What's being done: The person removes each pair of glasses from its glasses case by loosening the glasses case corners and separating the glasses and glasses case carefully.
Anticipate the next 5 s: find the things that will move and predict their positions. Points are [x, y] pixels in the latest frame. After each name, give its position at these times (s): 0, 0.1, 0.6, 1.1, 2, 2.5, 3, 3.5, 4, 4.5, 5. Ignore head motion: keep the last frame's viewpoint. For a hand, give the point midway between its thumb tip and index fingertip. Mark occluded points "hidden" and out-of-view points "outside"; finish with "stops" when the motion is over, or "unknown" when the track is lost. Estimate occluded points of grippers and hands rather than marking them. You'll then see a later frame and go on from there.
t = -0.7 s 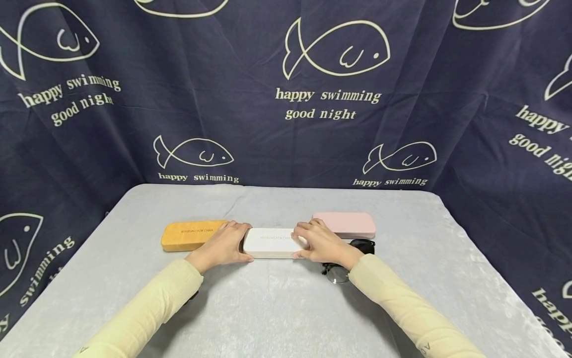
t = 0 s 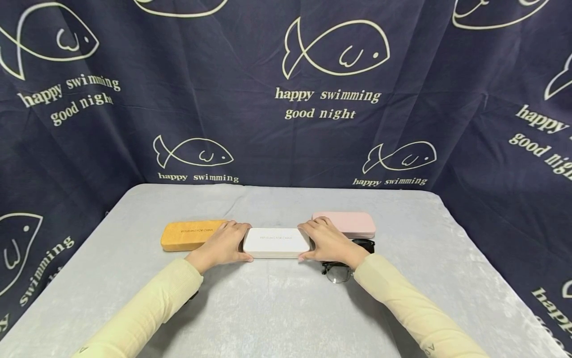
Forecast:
white glasses case: [276, 243] [276, 243] [276, 243] [276, 242] [264, 246] [255, 251] [238, 257] [216, 261] [196, 263] [186, 264] [184, 265]
left hand: [257, 245] [257, 245] [258, 244] [257, 244] [244, 250] [235, 256] [217, 262] [195, 266] [177, 268] [166, 270] [164, 271]
right hand: [303, 245] [304, 245] [304, 244] [303, 243] [293, 246] [285, 251] [268, 259] [249, 266] [230, 266] [218, 267] [217, 268]

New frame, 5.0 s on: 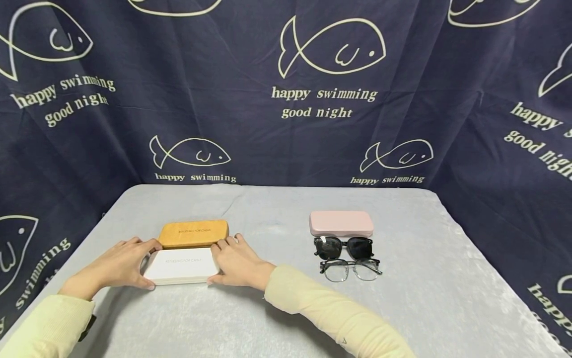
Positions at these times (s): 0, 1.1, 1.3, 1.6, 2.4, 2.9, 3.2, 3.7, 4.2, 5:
left hand: [162, 271] [179, 264] [189, 260] [209, 251] [253, 244] [273, 237] [285, 233] [298, 224] [309, 223] [317, 224]
right hand: [215, 268] [241, 254] [250, 248] [268, 242] [317, 226] [343, 219] [354, 217] [368, 219] stops

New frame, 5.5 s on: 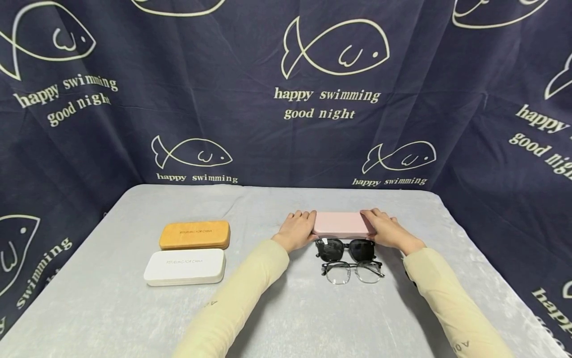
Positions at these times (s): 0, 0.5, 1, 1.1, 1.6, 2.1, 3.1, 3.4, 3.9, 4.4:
pink glasses case: [343, 224] [342, 224] [341, 221] [339, 221] [332, 219] [323, 219] [296, 229] [290, 232] [282, 239] [279, 242]
left hand: [322, 225] [323, 224] [320, 221] [319, 221] [314, 219] [304, 220] [273, 234] [266, 238] [260, 245] [256, 249]
right hand: [370, 225] [370, 225] [368, 223] [366, 222] [360, 220] [350, 221] [323, 231] [316, 234] [309, 239] [306, 245]

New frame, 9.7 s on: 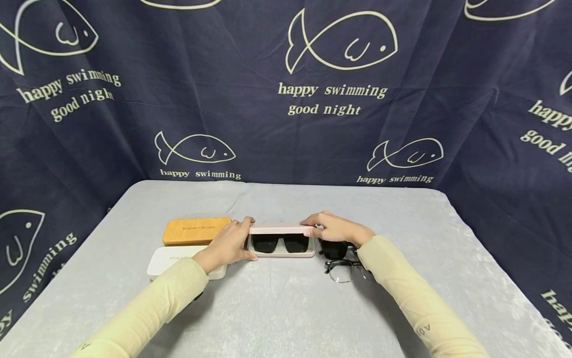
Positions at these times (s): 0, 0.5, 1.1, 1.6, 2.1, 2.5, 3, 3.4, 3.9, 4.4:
right hand: [307, 229] [308, 225] [307, 216] [307, 215] [308, 209] [307, 207] [302, 218] [297, 226] [293, 233] [291, 239]

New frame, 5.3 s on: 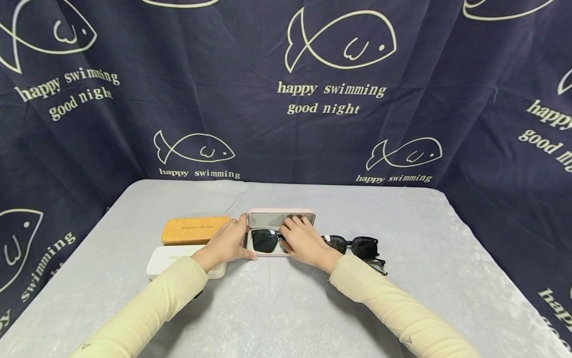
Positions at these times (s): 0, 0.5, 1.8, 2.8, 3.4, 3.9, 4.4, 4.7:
black square sunglasses: [280, 240] [279, 239] [280, 238] [284, 244] [285, 260] [286, 270] stops
right hand: [287, 240] [287, 240] [287, 235] [295, 242] [295, 257] [295, 266] stops

